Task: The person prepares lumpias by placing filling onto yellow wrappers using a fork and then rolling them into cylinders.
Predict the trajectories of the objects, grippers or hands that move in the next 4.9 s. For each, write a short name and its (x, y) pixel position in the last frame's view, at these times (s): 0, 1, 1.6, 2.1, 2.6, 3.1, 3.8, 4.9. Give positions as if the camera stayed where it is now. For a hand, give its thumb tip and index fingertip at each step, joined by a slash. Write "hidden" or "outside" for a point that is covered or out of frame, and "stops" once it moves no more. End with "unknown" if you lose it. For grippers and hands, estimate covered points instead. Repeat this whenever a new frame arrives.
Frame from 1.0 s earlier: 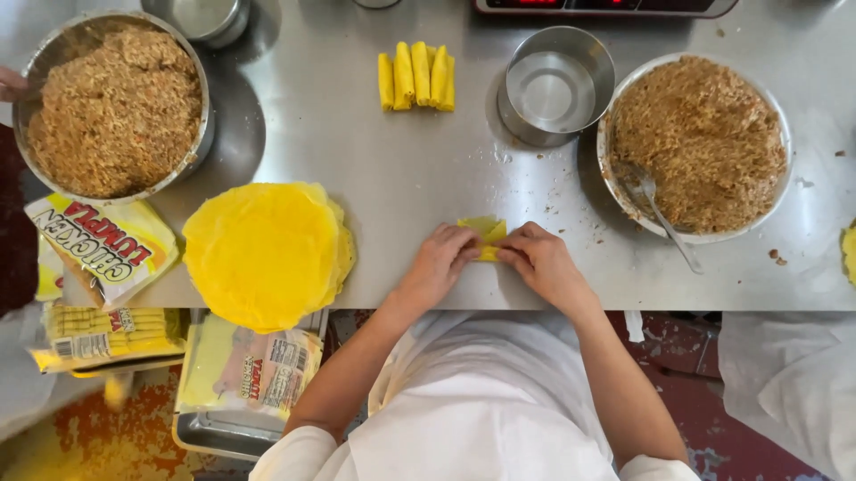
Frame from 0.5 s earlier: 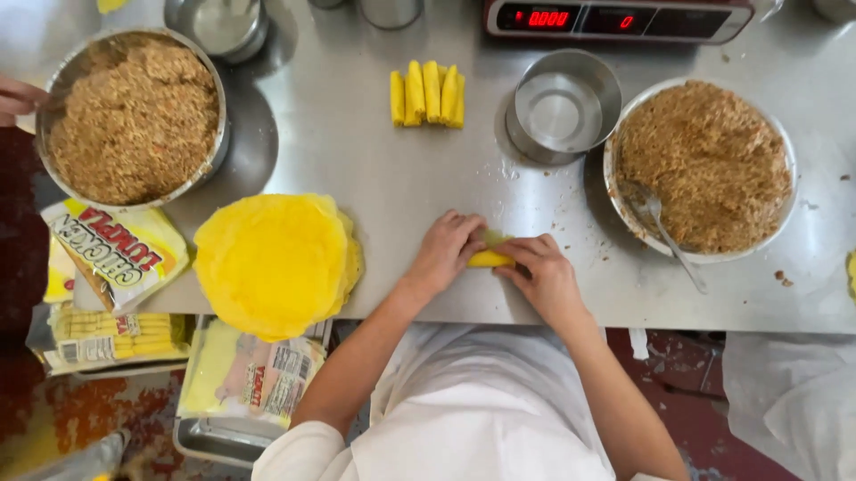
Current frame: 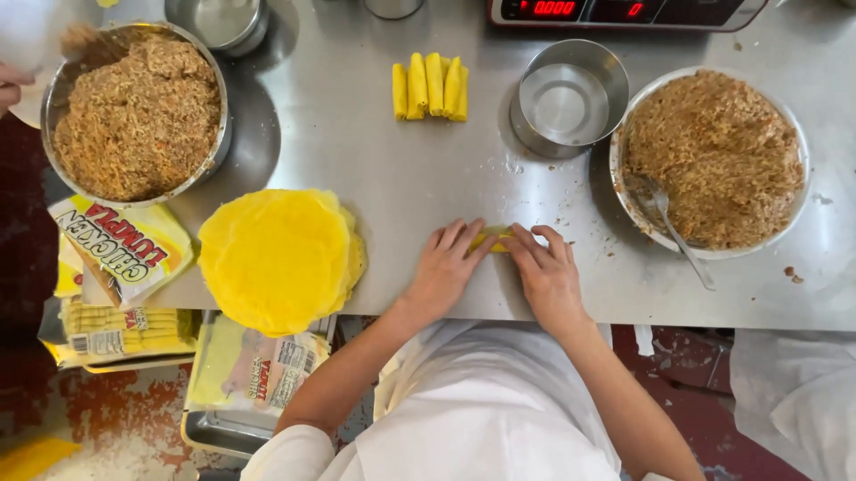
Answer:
rolled yellow lumpia: (492, 242) (481, 241) (410, 98) stops
thin yellow lumpia wrapper: hidden hidden hidden (281, 255) (387, 250) (480, 225) (473, 251) (480, 255)
metal fork: (674, 232) (674, 232) (674, 232) (674, 232) (674, 232) (674, 232) (674, 232) (695, 251)
left hand: (485, 257)/(494, 237) (490, 250)/(486, 233) (401, 82)/(406, 87) (344, 270)/(320, 259) (341, 263)/(341, 228) (467, 262)/(486, 252) (467, 292)/(449, 242) (461, 297)/(441, 244)
right hand: (515, 254)/(503, 240) (513, 249)/(509, 232) (517, 256)/(507, 232) (508, 254)/(508, 246) (485, 263)/(459, 231) (580, 178)/(562, 171) (467, 254)/(464, 204) (696, 294)/(696, 277)

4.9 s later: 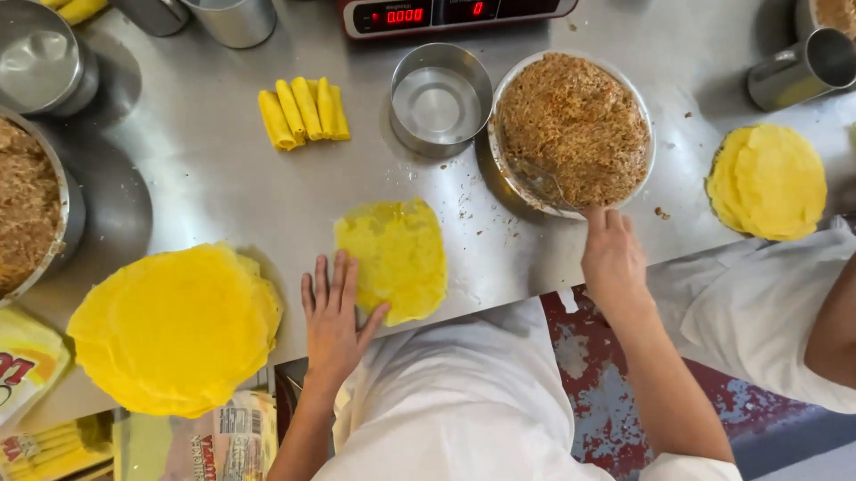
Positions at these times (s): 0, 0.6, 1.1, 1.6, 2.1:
metal fork: (583, 203) (601, 207) (488, 256) (431, 287) (434, 266)
left hand: (388, 305)/(354, 258) (390, 303)/(362, 263) (383, 315)/(347, 277) (385, 316)/(342, 275) (414, 334)/(385, 309)
right hand: (594, 240)/(591, 225) (626, 234)/(610, 213) (520, 267)/(507, 250) (462, 279)/(451, 281) (473, 266)/(449, 263)

